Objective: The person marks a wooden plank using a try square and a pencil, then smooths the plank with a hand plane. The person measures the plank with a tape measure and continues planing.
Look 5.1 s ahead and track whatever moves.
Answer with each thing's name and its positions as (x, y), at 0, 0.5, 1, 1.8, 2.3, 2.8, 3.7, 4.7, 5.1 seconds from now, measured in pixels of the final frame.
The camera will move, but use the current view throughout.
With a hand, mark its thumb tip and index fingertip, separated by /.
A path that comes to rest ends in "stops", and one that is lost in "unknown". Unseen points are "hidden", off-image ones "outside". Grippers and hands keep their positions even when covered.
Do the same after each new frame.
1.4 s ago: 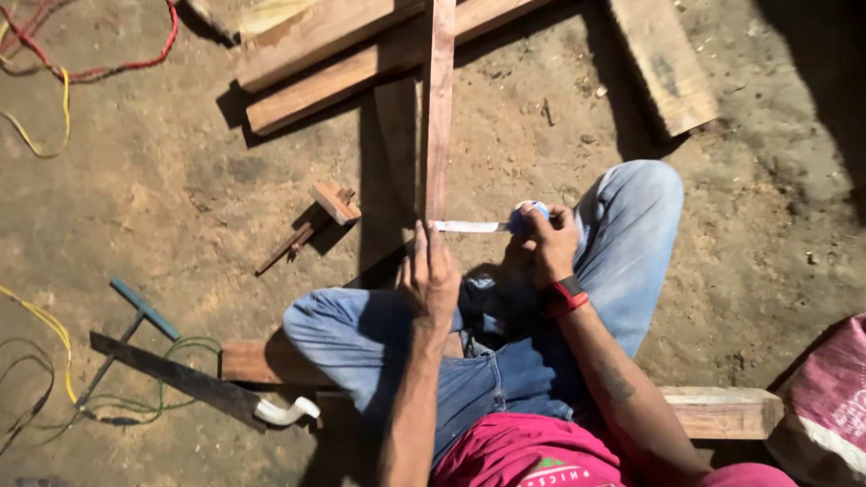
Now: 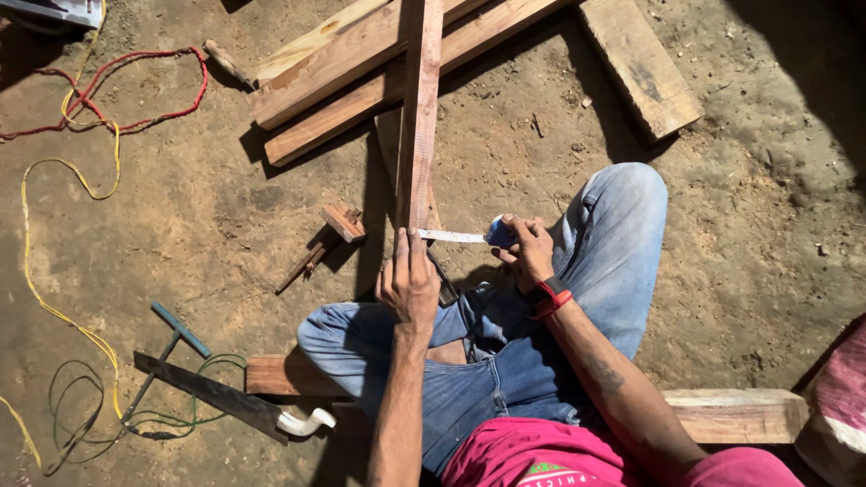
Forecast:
long narrow wooden plank: (421, 122) (418, 129) (418, 143) (34, 198) (386, 231) (421, 219) (428, 198) (423, 195) (421, 201)
blue tape measure: (502, 231) (525, 215) (491, 221) (474, 236) stops
wooden marking gauge: (340, 227) (340, 227) (340, 227) (340, 227) (340, 227) (340, 227) (340, 225) (395, 249) (369, 274)
left hand: (420, 251)/(413, 230) (440, 257)/(402, 225) (446, 287)/(420, 265) (101, 436)/outside (422, 410)/(407, 407) (444, 346)/(436, 310) (353, 208)/(311, 217) (382, 212)/(394, 236) (373, 297)/(362, 270)
right hand: (510, 218)/(514, 225) (515, 207)/(528, 202) (474, 211)/(483, 193) (181, 207)/(146, 65) (369, 99)/(366, 115) (459, 287)/(432, 300) (458, 275)/(431, 291) (457, 271)/(429, 296) (452, 270)/(426, 298)

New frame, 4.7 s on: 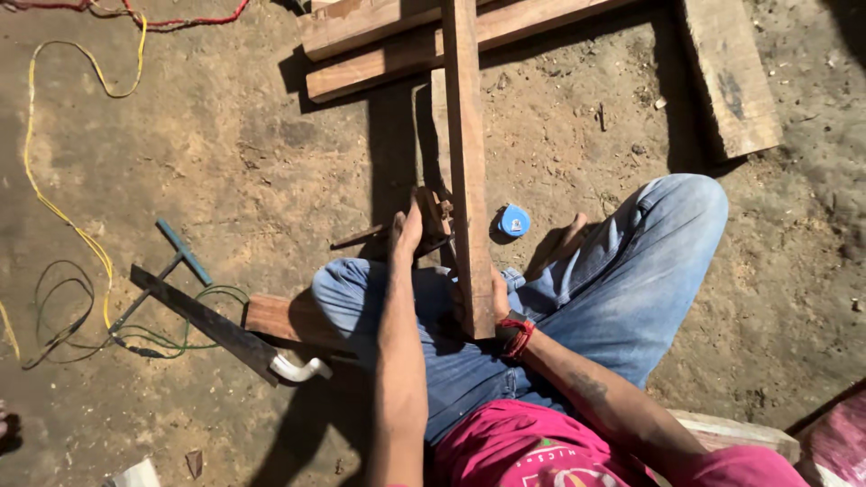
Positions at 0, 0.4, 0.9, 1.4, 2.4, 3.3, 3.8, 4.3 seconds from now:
long narrow wooden plank: (467, 168) (461, 173) (452, 177) (456, 181) (455, 167) (456, 165) (456, 178) (433, 197)
wooden marking gauge: (425, 218) (403, 239) (438, 314) (444, 287) (442, 205) (444, 209) (388, 219) (389, 217)
left hand: (421, 176)/(424, 204) (404, 263)/(393, 233) (462, 322)/(420, 299) (468, 292)/(433, 257) (465, 209)/(427, 173) (467, 211)/(436, 175) (431, 231)/(410, 209) (431, 239)/(420, 233)
right hand: (484, 253)/(451, 272) (477, 251)/(445, 273) (469, 249)/(442, 267) (468, 241)/(446, 247) (464, 239)/(439, 231) (452, 239)/(439, 232) (472, 250)/(443, 277) (477, 249)/(442, 253)

